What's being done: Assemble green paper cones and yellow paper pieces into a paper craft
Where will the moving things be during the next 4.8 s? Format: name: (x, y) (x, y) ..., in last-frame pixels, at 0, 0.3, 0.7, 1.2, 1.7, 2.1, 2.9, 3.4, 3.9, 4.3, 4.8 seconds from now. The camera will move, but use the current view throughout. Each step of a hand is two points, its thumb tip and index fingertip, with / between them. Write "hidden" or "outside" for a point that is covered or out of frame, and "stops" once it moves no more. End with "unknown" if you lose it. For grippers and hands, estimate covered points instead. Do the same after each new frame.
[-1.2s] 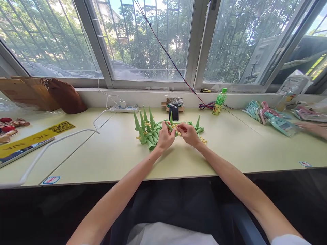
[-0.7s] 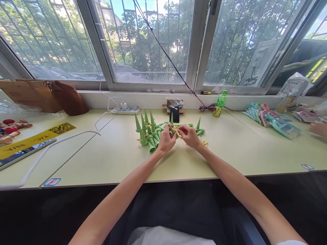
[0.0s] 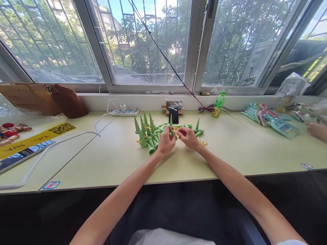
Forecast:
green paper cone: (172, 131) (173, 132) (172, 131) (172, 129) (174, 132) (174, 133) (174, 132) (176, 134) (179, 139) (179, 137) (179, 135)
left hand: (176, 135)/(174, 131) (176, 136)/(176, 133) (175, 136)/(175, 132) (176, 135)/(172, 131) (177, 139)/(175, 134) (178, 139)/(176, 134) (173, 129)/(173, 132) (178, 132)/(177, 132) (180, 136)/(177, 134) stops
right hand: (177, 132)/(177, 135) (177, 133)/(177, 136) (176, 132)/(178, 135) (175, 131)/(177, 134) (176, 131)/(181, 138) (176, 131)/(182, 139) (178, 128)/(182, 136) (179, 127)/(184, 134) stops

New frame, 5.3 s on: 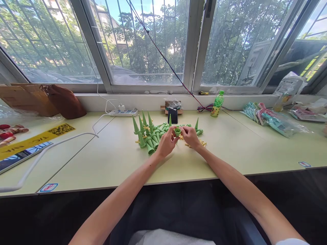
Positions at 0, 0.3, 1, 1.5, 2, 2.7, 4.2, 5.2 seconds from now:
yellow paper strip: (179, 129) (178, 129) (178, 129) (178, 130) (179, 134) (179, 135) (177, 132) (177, 129)
left hand: (178, 137)/(178, 129) (179, 138)/(179, 131) (177, 130)/(180, 131) (178, 130)/(179, 133) (182, 137)/(176, 129) (179, 138)/(178, 130) (182, 138)/(178, 132) (180, 134)/(174, 129)

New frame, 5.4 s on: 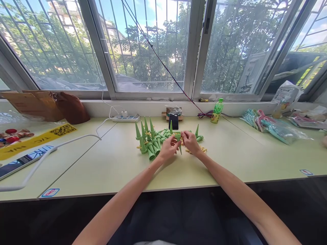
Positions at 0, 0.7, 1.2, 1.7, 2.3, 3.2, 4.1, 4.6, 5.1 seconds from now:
left hand: (184, 141)/(178, 142) (180, 143)/(178, 137) (177, 134)/(176, 140) (178, 135)/(176, 139) (181, 143)/(177, 134) (176, 134)/(176, 142) (182, 140)/(177, 140) (182, 143)/(177, 141) (182, 144)/(178, 142)

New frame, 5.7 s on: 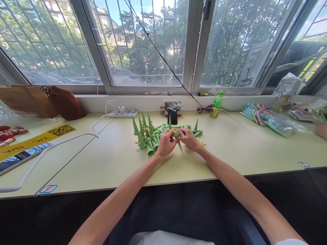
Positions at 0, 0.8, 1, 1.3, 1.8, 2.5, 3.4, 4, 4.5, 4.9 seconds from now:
green paper cone: (178, 140) (177, 138) (177, 137) stops
left hand: (181, 138)/(176, 137) (180, 138)/(178, 137) (180, 137)/(178, 137) (179, 137)/(179, 138) (180, 135)/(178, 131) (175, 130)/(176, 134) (179, 137)/(176, 131) (179, 140)/(177, 127) (173, 129)/(174, 134) (177, 130)/(176, 137)

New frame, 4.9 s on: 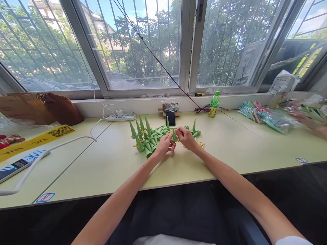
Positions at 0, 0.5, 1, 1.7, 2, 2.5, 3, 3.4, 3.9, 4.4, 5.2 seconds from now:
left hand: (175, 132)/(174, 139) (179, 137)/(174, 136) (178, 140)/(175, 139) (177, 140)/(176, 139) (174, 141)/(177, 140) (174, 133)/(173, 133) (176, 132)/(175, 140) (180, 137)/(176, 139) (177, 140)/(176, 138) (176, 138)/(175, 135) (173, 130)/(172, 136)

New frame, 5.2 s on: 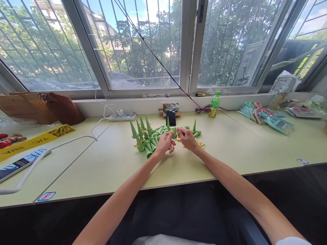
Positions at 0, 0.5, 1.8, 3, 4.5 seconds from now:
green paper cone: (175, 134) (177, 138) (175, 136) (173, 135) (176, 141)
left hand: (173, 130)/(172, 136) (177, 135)/(173, 136) (176, 139)/(175, 134) (180, 139)/(172, 131) (177, 138)/(173, 139)

